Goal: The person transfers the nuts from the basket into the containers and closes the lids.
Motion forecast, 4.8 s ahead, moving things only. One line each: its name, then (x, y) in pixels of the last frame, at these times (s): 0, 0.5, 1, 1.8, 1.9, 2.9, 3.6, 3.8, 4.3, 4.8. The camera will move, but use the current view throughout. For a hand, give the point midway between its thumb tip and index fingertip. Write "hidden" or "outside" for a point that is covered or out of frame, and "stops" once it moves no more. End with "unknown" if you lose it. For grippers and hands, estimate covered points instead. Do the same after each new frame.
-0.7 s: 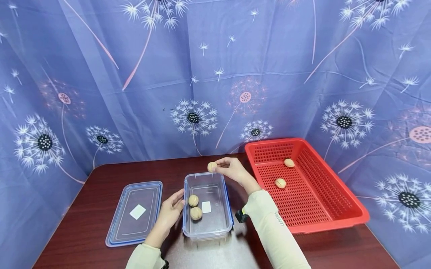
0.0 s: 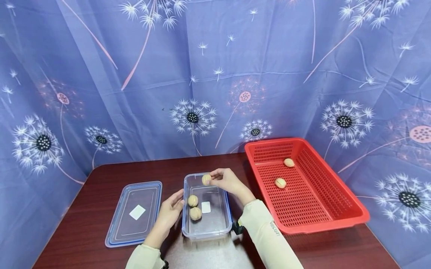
walnut: (207, 179) (202, 189) (201, 194) (209, 199) stops
right hand: (211, 180) (206, 190) (204, 195) (203, 187) (203, 183) (261, 143) (283, 155) (285, 161) (286, 176) (284, 183)

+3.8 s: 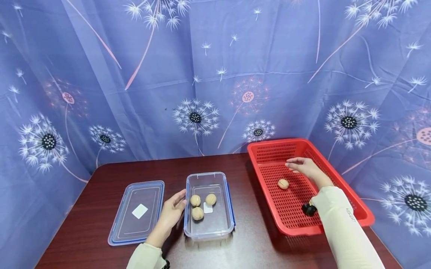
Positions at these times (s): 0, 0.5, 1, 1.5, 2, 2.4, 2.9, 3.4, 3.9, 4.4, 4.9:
walnut: (284, 183) (284, 183) (283, 184) (282, 183) (282, 174) (282, 167) (278, 159) (262, 157) (242, 166) (224, 177) (213, 190)
right hand: (288, 162) (289, 177) (287, 184) (286, 182) (286, 173) (287, 166) (282, 160) (266, 159) (245, 168) (227, 180) (217, 193)

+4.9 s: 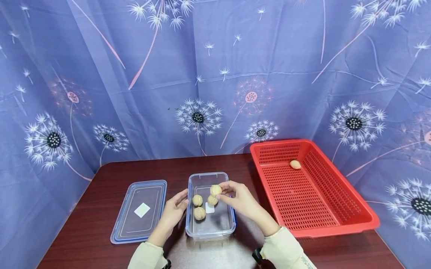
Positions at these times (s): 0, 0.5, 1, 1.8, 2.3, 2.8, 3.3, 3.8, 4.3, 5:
walnut: (215, 191) (206, 196) (203, 198) (209, 208) stops
right hand: (219, 193) (209, 197) (206, 200) (210, 190) (216, 179) (229, 162) (260, 142) (287, 144) (300, 153) (301, 161)

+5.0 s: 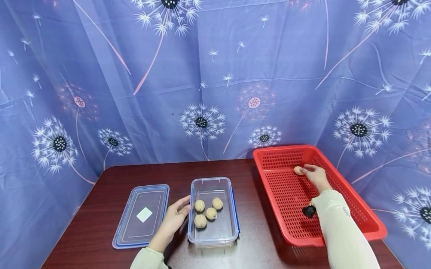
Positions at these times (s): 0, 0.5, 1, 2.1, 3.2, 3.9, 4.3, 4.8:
walnut: (298, 170) (298, 170) (297, 170) (295, 167) (285, 154) (266, 157) (251, 163) (235, 170)
right hand: (305, 167) (303, 170) (302, 172) (299, 167) (289, 155) (272, 159) (257, 164) (240, 171)

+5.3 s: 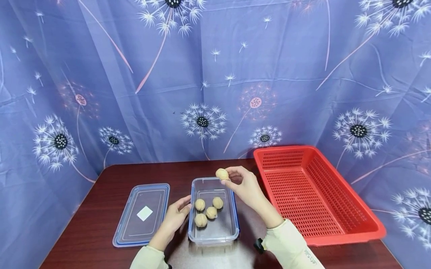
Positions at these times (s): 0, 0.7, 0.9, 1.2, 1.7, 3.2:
walnut: (222, 174) (211, 186) (209, 188) (207, 191) (206, 192) hidden
left hand: (193, 201) (193, 201) (193, 201) (193, 201) (193, 201) (175, 192)
right hand: (226, 176) (215, 189) (213, 191) (212, 193) (211, 193) (194, 180)

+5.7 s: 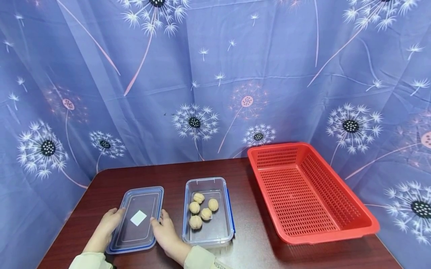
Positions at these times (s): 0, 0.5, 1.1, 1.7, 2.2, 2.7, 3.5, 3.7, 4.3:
clear plastic lid with blue rim: (137, 219) (135, 218) (136, 208) (159, 189) (177, 176) (180, 169) (191, 178) (193, 185) (200, 197)
right hand: (158, 214) (160, 209) (162, 199) (187, 183) (206, 172) (209, 167) (220, 174) (219, 175) (223, 180)

